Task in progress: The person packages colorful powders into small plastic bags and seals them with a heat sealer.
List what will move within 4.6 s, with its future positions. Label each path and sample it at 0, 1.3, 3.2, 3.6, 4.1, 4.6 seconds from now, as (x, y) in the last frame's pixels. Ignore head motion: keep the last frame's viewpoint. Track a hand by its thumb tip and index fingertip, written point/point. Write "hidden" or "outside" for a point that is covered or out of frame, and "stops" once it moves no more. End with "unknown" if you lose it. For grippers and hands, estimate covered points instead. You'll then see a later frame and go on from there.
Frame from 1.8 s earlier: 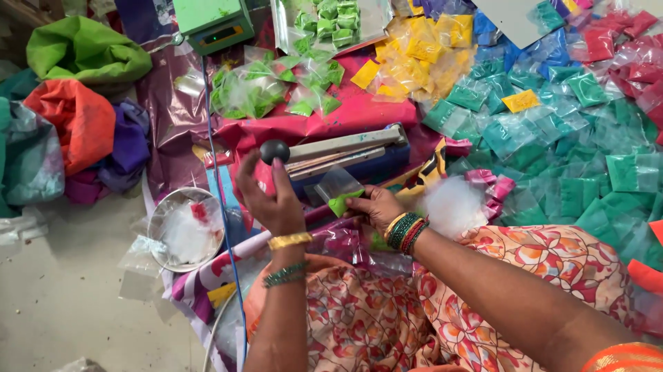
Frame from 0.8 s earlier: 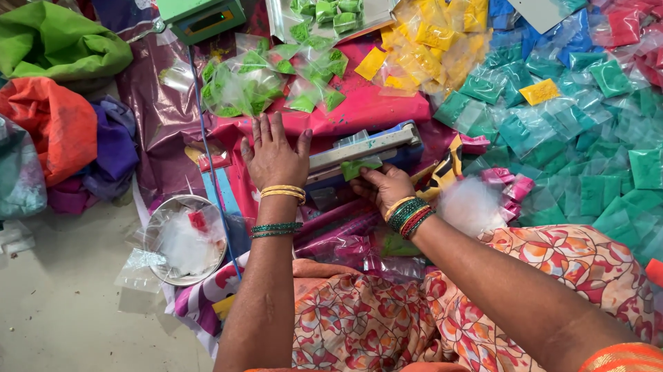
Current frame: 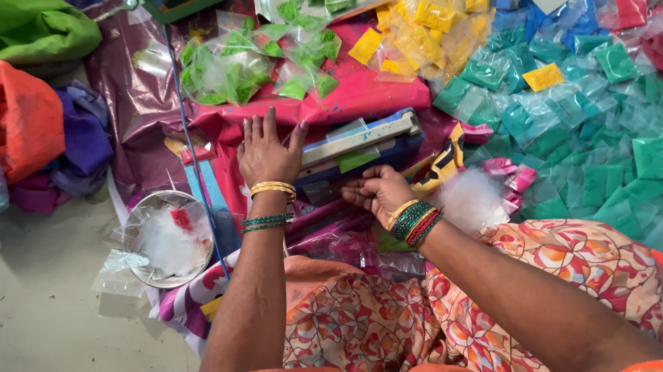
heat sealer's grey lever with black knob: (347, 143) (323, 165) (323, 165) (323, 165) (323, 165) (322, 157)
small clear bag of green powder: (356, 157) (350, 174) hidden hidden hidden hidden
small clear bag of green powder: hidden hidden (397, 248) (396, 276) (351, 237) (335, 185)
left hand: (305, 125)/(267, 107) (340, 228)/(337, 218) (385, 266)/(391, 258) (379, 273)/(379, 272) (330, 245)/(323, 236) (258, 149)/(227, 128)
right hand: (363, 187)/(366, 173) (367, 172)/(363, 170) outside (460, 292)/(456, 236) (357, 234)/(346, 227) (338, 187)/(335, 185)

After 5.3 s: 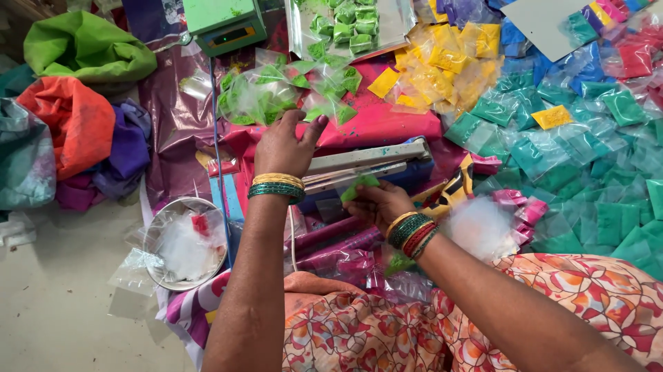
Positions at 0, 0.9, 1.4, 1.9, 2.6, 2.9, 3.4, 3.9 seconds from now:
heat sealer's grey lever with black knob: (357, 158) (360, 158) (360, 162) (359, 162) (344, 177) stops
small clear bag of green powder: (358, 186) (370, 177) (370, 177) (368, 184) (365, 204) (353, 228) (368, 255) (370, 267)
left hand: (324, 119)/(299, 114) (318, 135)/(293, 130) (318, 134)/(290, 125) (305, 146)/(270, 120) (342, 230)/(336, 219) (344, 226)/(344, 218) (358, 246)/(354, 241) (353, 247)/(351, 245)
right hand: (362, 187)/(357, 185) (369, 191)/(368, 186) (381, 211)/(382, 198) (379, 185)/(376, 188) (379, 206)/(377, 203) (367, 232)/(363, 224) (372, 241)/(373, 238) (373, 255)/(370, 252)

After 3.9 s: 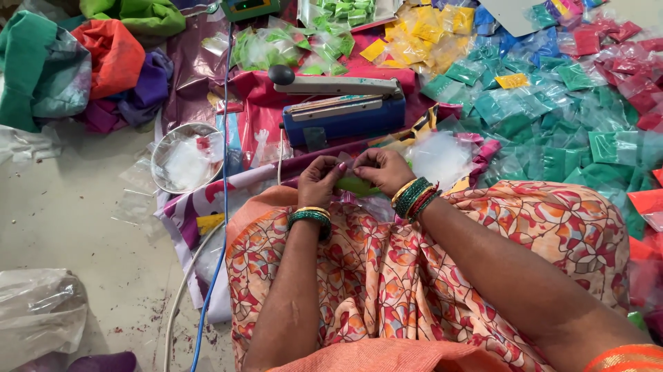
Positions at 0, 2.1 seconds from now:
left hand: (342, 165)/(340, 163) (364, 175)/(357, 157)

